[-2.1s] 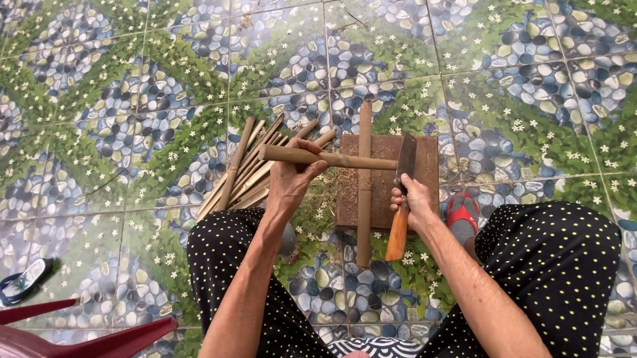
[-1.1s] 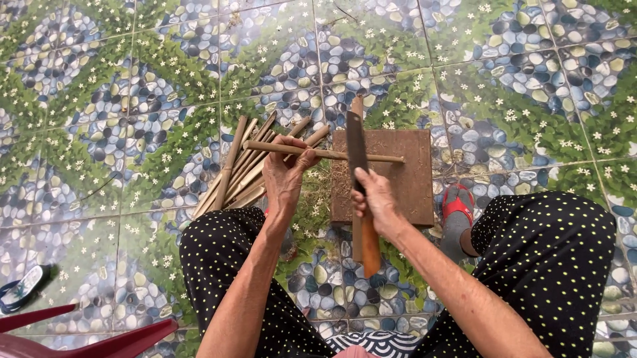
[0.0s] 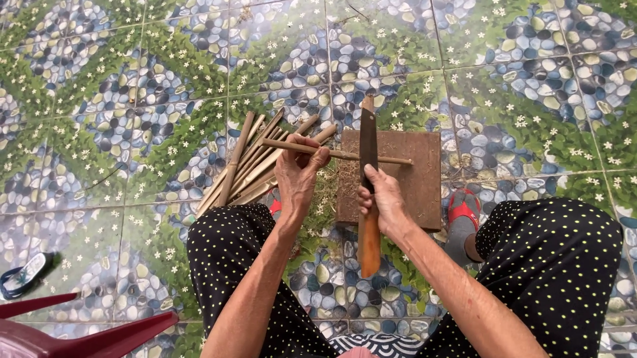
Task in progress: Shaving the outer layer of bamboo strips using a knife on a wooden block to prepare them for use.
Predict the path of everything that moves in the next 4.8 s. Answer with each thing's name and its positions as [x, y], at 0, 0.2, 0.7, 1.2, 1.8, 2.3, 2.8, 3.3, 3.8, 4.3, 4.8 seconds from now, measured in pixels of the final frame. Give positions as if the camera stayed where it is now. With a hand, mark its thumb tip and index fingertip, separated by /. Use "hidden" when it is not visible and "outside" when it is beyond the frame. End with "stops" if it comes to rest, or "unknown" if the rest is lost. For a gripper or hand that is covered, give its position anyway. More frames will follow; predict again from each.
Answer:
knife with orange wooden handle: [368, 189] [386, 191] [362, 191] [399, 194] [380, 188] [397, 189] [379, 191] [371, 186] [380, 168] [417, 196] [409, 198]
split bamboo strip: [336, 154] [336, 156] [336, 157] [339, 156] [341, 157] [340, 157] [339, 158] [341, 155] [349, 159] stops
left hand: [328, 147]/[318, 146] [328, 149]/[316, 145] [330, 151]/[317, 147] [335, 157]/[335, 148] [336, 159]/[338, 150] [338, 159]/[339, 150] [337, 158]/[339, 149] [339, 157]/[340, 146] [356, 162]/[348, 148] [335, 155]/[334, 145] [337, 154]/[338, 145]
right hand: [367, 166]/[365, 177] [383, 167]/[382, 178] [356, 168]/[356, 182] [395, 167]/[393, 178] [373, 165]/[375, 175] [393, 165]/[395, 175] [371, 165]/[371, 175] [364, 166]/[360, 178] [363, 156]/[367, 162] [416, 178]/[411, 184] [404, 176]/[402, 182]

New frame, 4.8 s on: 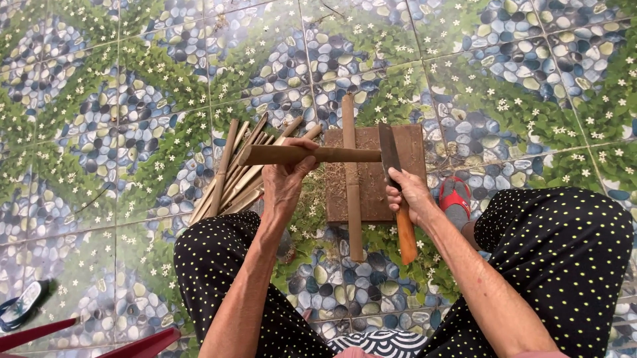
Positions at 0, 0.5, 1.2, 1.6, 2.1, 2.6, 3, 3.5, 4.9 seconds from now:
knife with orange wooden handle: [396, 191] [408, 191] [413, 160] [373, 174] [370, 160] [414, 130] [412, 135] [415, 138] [379, 162]
split bamboo strip: [324, 154] [326, 158] [306, 169] [346, 183] [343, 156] [355, 181] [328, 166] [295, 142] [303, 140]
left hand: [315, 154]/[315, 145] [314, 157]/[315, 149] [251, 137]/[251, 130] [285, 133]/[290, 126] [354, 156]/[354, 140] [354, 174]/[372, 158] [347, 161]/[347, 137] [292, 141]/[293, 138] [290, 135]/[292, 133]
right hand: [389, 169]/[387, 176] [397, 171]/[397, 175] [393, 168]/[400, 167] [361, 182]/[366, 180] [353, 157]/[358, 163] [402, 106]/[398, 110] [405, 104]/[403, 116] [411, 111]/[402, 119] [364, 142]/[365, 154]

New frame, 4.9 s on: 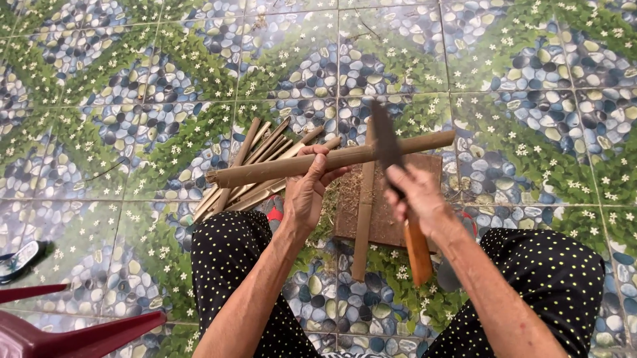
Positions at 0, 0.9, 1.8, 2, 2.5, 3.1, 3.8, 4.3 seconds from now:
knife with orange wooden handle: [400, 191] [404, 183] [409, 173] [415, 179] [413, 188] [404, 195] [396, 204] [393, 202]
split bamboo strip: [333, 159] [331, 157] [351, 165] [349, 164] [332, 165] stops
left hand: [322, 152]/[324, 150] [312, 151]/[313, 149] [318, 158]/[321, 158] [328, 157]/[330, 155] [343, 173]/[343, 163] [341, 167]/[339, 161] [341, 165]/[342, 157] [340, 162]/[341, 154]
right hand: [389, 169]/[387, 180] [391, 158]/[391, 172] [401, 156]/[390, 153] [411, 151]/[398, 151] [408, 159]/[403, 167] [393, 177]/[390, 175] [383, 184]/[385, 182] [380, 184]/[379, 180]

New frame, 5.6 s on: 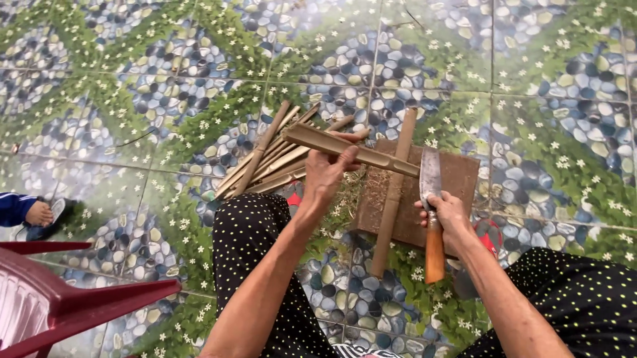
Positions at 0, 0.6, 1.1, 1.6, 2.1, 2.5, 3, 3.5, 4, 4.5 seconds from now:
knife with orange wooden handle: [432, 212] [420, 212] [410, 210] [421, 185] [421, 186] [450, 196] [443, 193] [441, 197] [434, 198] [428, 200]
split bamboo strip: [356, 153] [356, 152] [360, 156] [379, 164] [399, 168] [432, 184] [411, 169] [388, 163] [384, 168] [384, 168]
left hand: [362, 141]/[361, 133] [356, 145]/[353, 136] [365, 148]/[360, 141] [382, 164]/[380, 152] [392, 167]/[393, 155] [415, 222]/[424, 177] [410, 183]/[406, 171] [383, 163]/[385, 155] stops
right hand: [428, 198]/[428, 196] [416, 188]/[416, 194] [405, 183]/[404, 192] [401, 180]/[406, 178] [401, 179]/[410, 189] [448, 161]/[455, 170] [443, 170]/[440, 174] [445, 180]/[435, 177] [434, 183]/[427, 179] [427, 185]/[421, 182]

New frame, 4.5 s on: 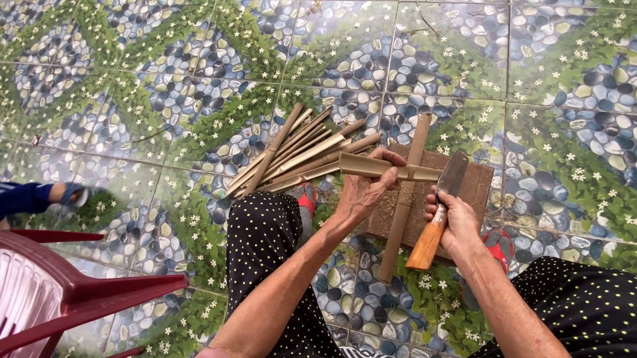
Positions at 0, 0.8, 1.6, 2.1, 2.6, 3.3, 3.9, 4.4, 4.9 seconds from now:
knife with orange wooden handle: [441, 207] [439, 208] [438, 208] [439, 207] [437, 206] [437, 206] [447, 209] [448, 214] [449, 216]
left hand: [398, 165]/[404, 159] [399, 168]/[404, 161] [402, 168]/[404, 163] [403, 169]/[404, 162] [402, 168]/[405, 161] [401, 168]/[404, 159] [397, 166]/[398, 158] [396, 168]/[393, 160] [391, 169]/[388, 161]
right hand: [440, 192]/[435, 188] [437, 194]/[433, 189] [435, 195]/[432, 190] [434, 195]/[431, 190] [432, 195]/[430, 191] [432, 194]/[430, 190] [448, 194]/[446, 196] [450, 200]/[446, 202] [453, 201]/[447, 205]

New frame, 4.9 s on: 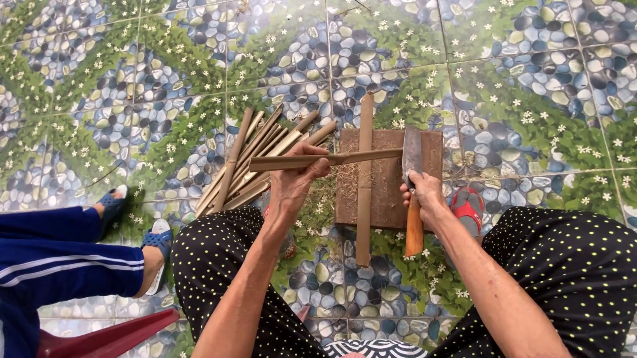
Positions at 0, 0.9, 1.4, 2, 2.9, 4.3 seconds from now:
knife with orange wooden handle: [412, 188] [411, 190] [401, 190] [391, 192] [410, 184] [379, 196]
split bamboo strip: [333, 159] [331, 156] [329, 156] [330, 155] [340, 167] [345, 166]
left hand: [331, 159]/[329, 151] [330, 154]/[328, 148] [329, 154]/[327, 145] [330, 153]/[327, 145] [341, 176]/[339, 168] [347, 174]/[344, 164]
right hand: [412, 173]/[407, 177] [409, 172]/[403, 178] [397, 171]/[393, 180] [385, 171]/[382, 183] [404, 163]/[402, 174] [372, 175]/[370, 191]

